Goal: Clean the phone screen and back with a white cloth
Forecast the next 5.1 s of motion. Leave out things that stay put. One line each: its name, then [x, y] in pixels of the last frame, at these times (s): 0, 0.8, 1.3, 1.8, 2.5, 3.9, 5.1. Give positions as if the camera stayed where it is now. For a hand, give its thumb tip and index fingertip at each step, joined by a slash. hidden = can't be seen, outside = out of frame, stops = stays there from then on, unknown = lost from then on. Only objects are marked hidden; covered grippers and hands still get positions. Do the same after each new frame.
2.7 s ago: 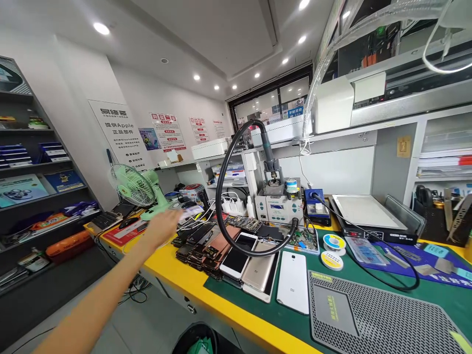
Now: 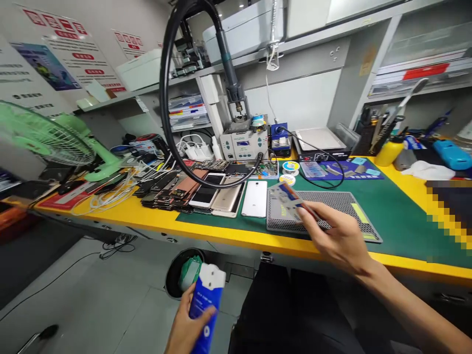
blue screen protector package: [206, 305] [229, 323] [250, 317] [259, 317] [263, 318] [260, 325] [182, 275]
white and blue wipe packet: [288, 199] [299, 185] stops
left hand: [206, 294]/[200, 287] [208, 299]/[215, 293] [243, 315]/[225, 274] [263, 348]/[232, 279] [254, 322]/[232, 282] [253, 330]/[243, 287] [196, 283]/[201, 285]
right hand: [299, 212]/[293, 210] [281, 232]/[283, 211] [247, 302]/[241, 285] [258, 302]/[254, 301] [262, 307]/[259, 316] [257, 322]/[260, 337] unknown

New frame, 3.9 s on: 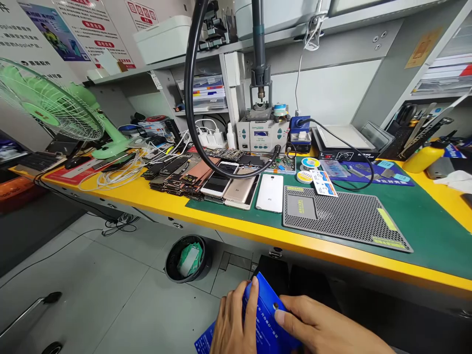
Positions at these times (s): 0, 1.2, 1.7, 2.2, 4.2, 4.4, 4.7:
blue screen protector package: [265, 319] [186, 254] stops
left hand: [261, 323]/[254, 280] [197, 268]/[201, 271] unknown

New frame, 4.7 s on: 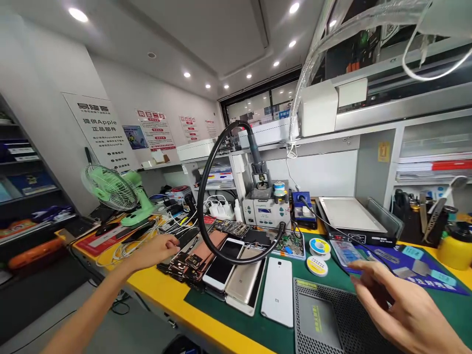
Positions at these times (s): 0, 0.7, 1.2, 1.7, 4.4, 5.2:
white-framed phone with dark screen: [224, 263] [226, 264] [212, 274] [305, 314] [336, 318] [336, 318]
left hand: [186, 247]/[182, 249] [216, 291]/[223, 279] [192, 298]/[203, 290] outside unknown
right hand: [351, 284]/[349, 276] [354, 285]/[348, 281] [364, 274]/[358, 269] [313, 284]/[310, 320] unknown

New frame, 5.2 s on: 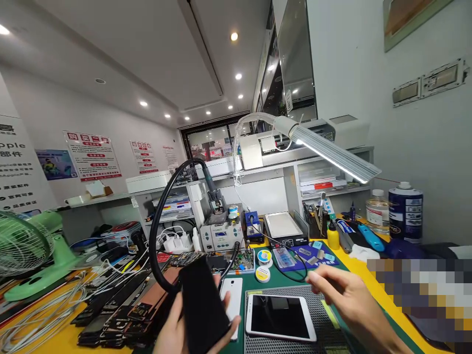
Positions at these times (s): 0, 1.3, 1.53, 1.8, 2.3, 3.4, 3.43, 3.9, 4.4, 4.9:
black smartphone: hidden [243, 262] [243, 260] [243, 262] [242, 264] [240, 261] [240, 261] [236, 263] [233, 260] [247, 266]
right hand: [308, 274]/[316, 297] [273, 273]/[268, 274] [275, 271]/[268, 268] [273, 270]/[266, 269] [271, 272]/[263, 265] [274, 265]/[269, 265] [274, 265]/[269, 264] [277, 260]/[276, 267] [282, 254]/[285, 262] [277, 262]/[268, 251]

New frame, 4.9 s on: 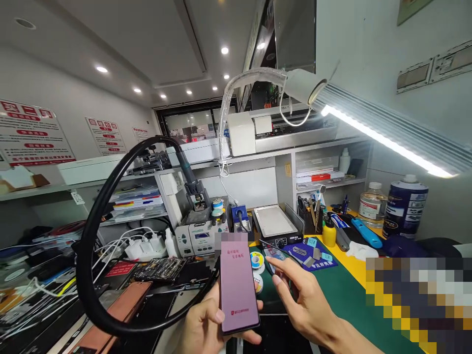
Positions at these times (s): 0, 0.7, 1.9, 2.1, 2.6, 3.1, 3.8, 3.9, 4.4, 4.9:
black smartphone: [237, 283] [247, 294] [249, 294] [247, 291] [243, 289] [244, 290] [245, 290] [245, 290] [243, 289] [240, 288]
left hand: [221, 315]/[237, 266] [231, 321]/[253, 284] [237, 321]/[257, 285] [243, 313]/[256, 285] [244, 316]/[250, 279] [243, 323]/[250, 278] [244, 327]/[250, 279] [244, 328]/[248, 276] [244, 323]/[249, 276] [243, 313]/[247, 281]
right hand: [277, 277]/[265, 262] [273, 284]/[260, 257] [278, 276]/[266, 249] [279, 277]/[266, 252] [274, 292]/[257, 266] [274, 292]/[256, 266] [271, 294]/[253, 270] [274, 292]/[256, 268] [275, 299]/[253, 280] [276, 296]/[257, 277]

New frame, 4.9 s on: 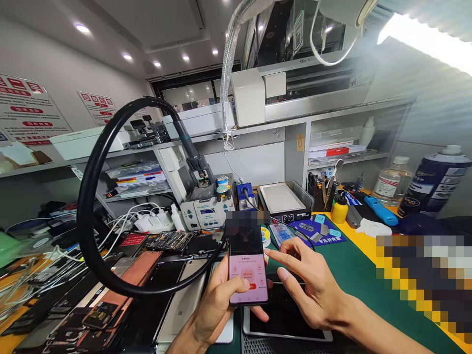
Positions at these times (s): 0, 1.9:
black smartphone: [247, 261] outside
left hand: [251, 283]/[255, 255] outside

